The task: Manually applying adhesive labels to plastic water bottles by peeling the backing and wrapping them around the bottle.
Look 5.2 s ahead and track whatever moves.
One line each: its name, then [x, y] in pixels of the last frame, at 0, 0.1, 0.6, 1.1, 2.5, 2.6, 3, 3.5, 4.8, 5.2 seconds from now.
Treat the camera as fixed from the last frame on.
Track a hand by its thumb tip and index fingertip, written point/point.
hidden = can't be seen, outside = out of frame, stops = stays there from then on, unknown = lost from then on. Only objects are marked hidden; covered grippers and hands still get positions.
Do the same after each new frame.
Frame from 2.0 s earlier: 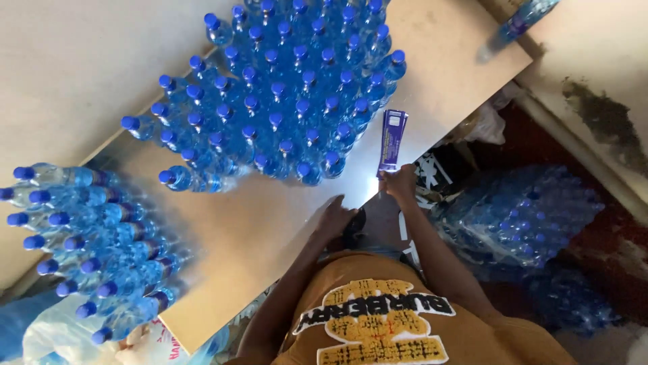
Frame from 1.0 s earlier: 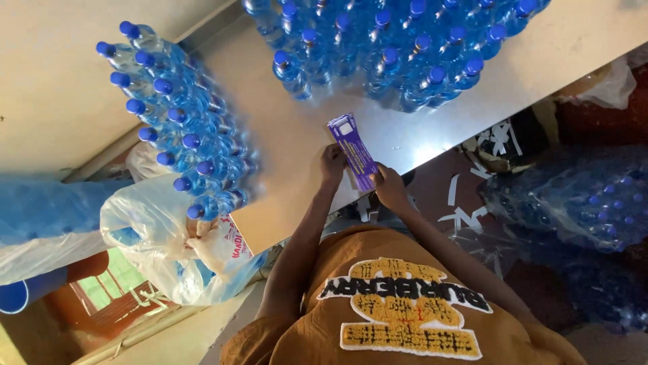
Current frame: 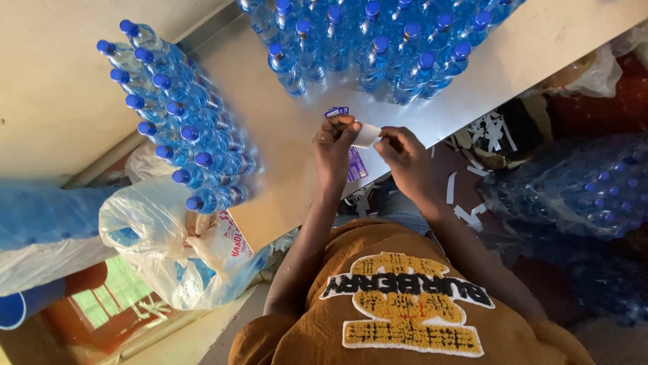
purple adhesive label: [366, 135] [366, 150] [357, 177] [378, 159] [466, 144] [442, 117] [426, 79] [486, 134] [645, 176] outside
white backing paper strip: hidden hidden hidden hidden [489, 156] [472, 154] hidden hidden hidden hidden
left hand: [356, 124]/[350, 121] [365, 133]/[359, 128] [352, 138]/[343, 134] [386, 152]/[372, 131] [469, 132]/[467, 129] [431, 105]/[428, 105] [424, 114]/[406, 87] [450, 150]/[457, 126] [397, 142]/[395, 141] [414, 116]/[394, 100]
right hand: [377, 146]/[381, 137] [382, 138]/[380, 134] [379, 154]/[372, 156] [382, 152]/[375, 155] [497, 156]/[497, 150] [499, 160]/[495, 157] [434, 190]/[437, 183] [456, 149]/[450, 143] outside/[639, 185] outside

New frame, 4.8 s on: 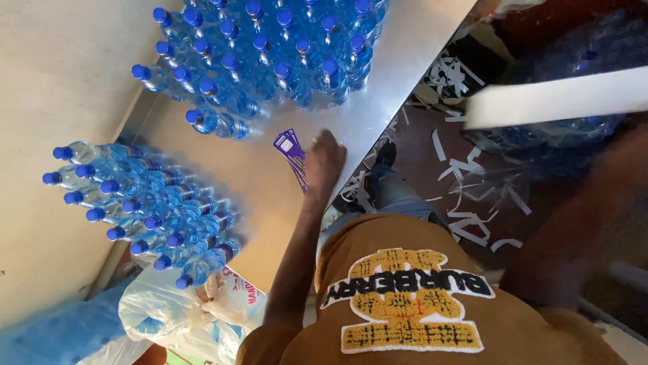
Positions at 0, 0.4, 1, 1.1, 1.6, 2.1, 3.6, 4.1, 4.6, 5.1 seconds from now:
purple adhesive label: [562, 98] [615, 64] [404, 92] [388, 106] [354, 153] [351, 155] [349, 155] [345, 158] [338, 169] [332, 153]
blue-capped water bottle: [333, 83] [333, 83] [350, 134] [348, 131] [347, 127] [347, 127] [347, 127] [342, 131] [331, 147] [334, 126]
left hand: [338, 147]/[336, 148] [348, 113]/[325, 105] [364, 129]/[342, 131] [361, 133]/[339, 132] [350, 143]/[341, 150] [339, 143]/[337, 151] [337, 137]/[334, 144] [331, 149]/[328, 155] [328, 180]/[331, 176] [320, 149]/[314, 148]
right hand: [580, 109]/[561, 108] [605, 104]/[601, 89] [442, 130]/[420, 120] [423, 130]/[411, 125] [377, 156]/[374, 142] [378, 148]/[381, 147] [375, 149]/[378, 149] [359, 147]/[364, 142] [345, 153]/[343, 148] [326, 128]/[324, 124]

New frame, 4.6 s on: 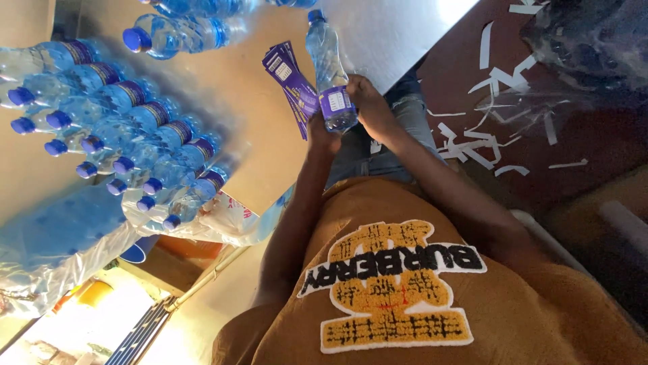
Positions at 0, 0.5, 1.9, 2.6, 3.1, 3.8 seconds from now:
stack of purple labels: [292, 86] [292, 86] [292, 86] [292, 86] [307, 78] [302, 74]
blue-capped water bottle: [329, 73] [333, 62] [259, 167] [206, 176] [208, 171] [208, 171]
purple adhesive label: hidden hidden hidden hidden [317, 75] [273, 153]
left hand: [323, 109]/[328, 104] [309, 94]/[302, 86] [279, 179]/[241, 172] [210, 178]/[194, 195] [245, 174]/[231, 173] [245, 132]/[252, 125]
right hand: [346, 88]/[345, 79] [319, 66]/[319, 52] [246, 203]/[232, 161] [296, 120]/[312, 99] [326, 90]/[329, 84] [300, 141]/[295, 126]

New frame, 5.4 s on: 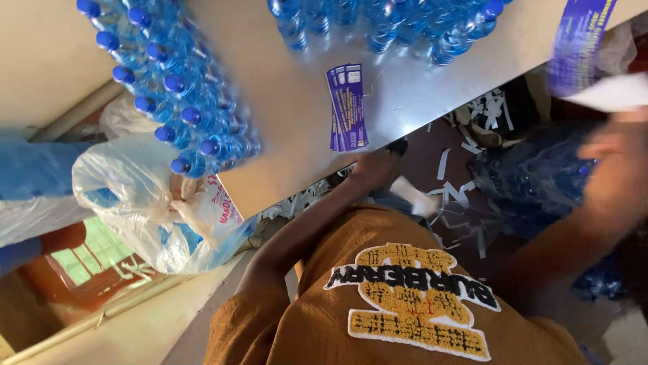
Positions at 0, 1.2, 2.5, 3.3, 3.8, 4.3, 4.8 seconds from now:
purple adhesive label: [579, 46] [421, 91] [403, 113] [404, 108] [405, 106] [397, 122] [385, 122]
blue-capped water bottle: [462, 39] [462, 39] [462, 39] [462, 39] [462, 39] [394, 99] [381, 100]
left hand: [399, 170]/[394, 164] [446, 131]/[440, 106] [414, 102]/[403, 99] [400, 88]/[391, 86] [401, 86]/[394, 87] [381, 112]/[376, 115] [371, 119]/[374, 117]
right hand: [621, 106]/[624, 117] [457, 124]/[456, 125] [430, 104]/[430, 108] [433, 104]/[430, 110] [430, 103]/[429, 110] [416, 107]/[412, 110] [408, 107]/[386, 104]

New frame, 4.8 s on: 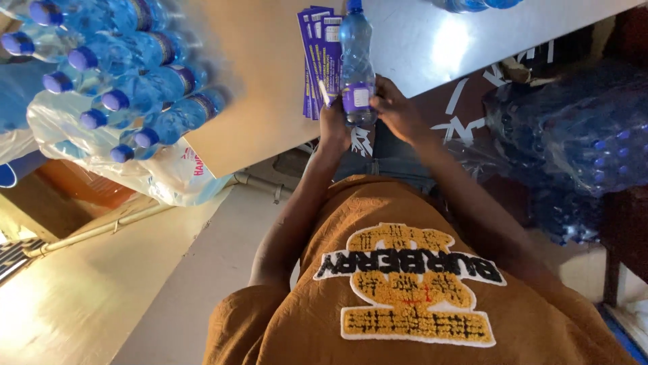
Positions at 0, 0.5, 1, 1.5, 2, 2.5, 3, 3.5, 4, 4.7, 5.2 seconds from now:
stack of purple labels: [321, 61] [321, 61] [321, 61] [321, 61] [321, 61] [321, 61] [310, 78] [274, 135] [215, 158] stops
purple adhesive label: [356, 98] [329, 99] [328, 141] [302, 177] [236, 160] hidden hidden hidden hidden hidden hidden
blue-capped water bottle: [357, 63] [337, 84] [326, 127] [295, 154] [218, 147] [164, 169] [173, 155] stops
purple adhesive label: hidden hidden hidden hidden hidden hidden hidden [337, 90] [342, 129] [305, 92] [309, 108]
white-backed purple label: hidden hidden hidden hidden hidden hidden hidden [330, 95] [309, 31] [310, 40] [310, 40]
left hand: [343, 88]/[350, 82] [342, 103]/[331, 78] [330, 127]/[325, 113] [301, 152]/[297, 147] [272, 168]/[235, 136] [187, 157]/[167, 162] [209, 164]/[203, 164] [286, 84]/[290, 71] [294, 63]/[301, 45] [304, 96]/[307, 89] [305, 112]/[308, 105]
right hand: [379, 95]/[361, 73] [370, 61]/[351, 52] [432, 43]/[354, 62] [391, 58]/[317, 81] [221, 153]/[228, 108] [291, 96]/[303, 77] [323, 80]/[342, 77] [339, 112]/[336, 105] [333, 109]/[325, 105] [315, 98]/[308, 88] [307, 112]/[311, 98]

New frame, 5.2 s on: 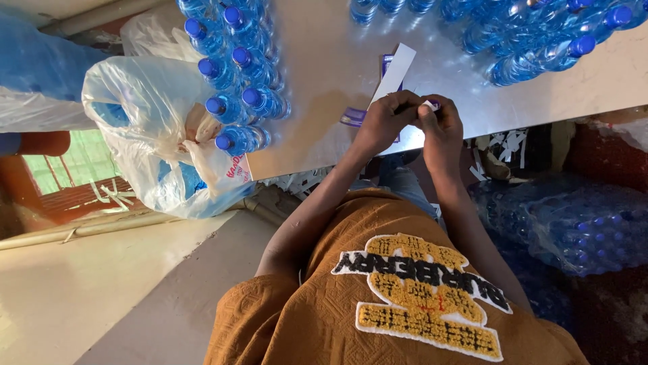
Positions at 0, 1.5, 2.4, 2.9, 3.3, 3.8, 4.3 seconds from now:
purple adhesive label: [425, 105] hidden [408, 149] [494, 128] [481, 156] [429, 129] [444, 122]
blue-capped water bottle: hidden hidden hidden [512, 22] [509, 31] [459, 92] [459, 92]
left hand: [420, 108]/[424, 103] [413, 162]/[408, 141] [380, 87]/[374, 78] [478, 128]/[481, 85] [499, 60]/[494, 27] [440, 119]/[434, 110] [453, 109]/[449, 107]
right hand: [427, 106]/[426, 100] [595, 123]/[608, 110] [429, 179]/[434, 177] [505, 165]/[511, 165] [529, 177]/[531, 174] [469, 131]/[464, 138] [473, 126]/[465, 132]

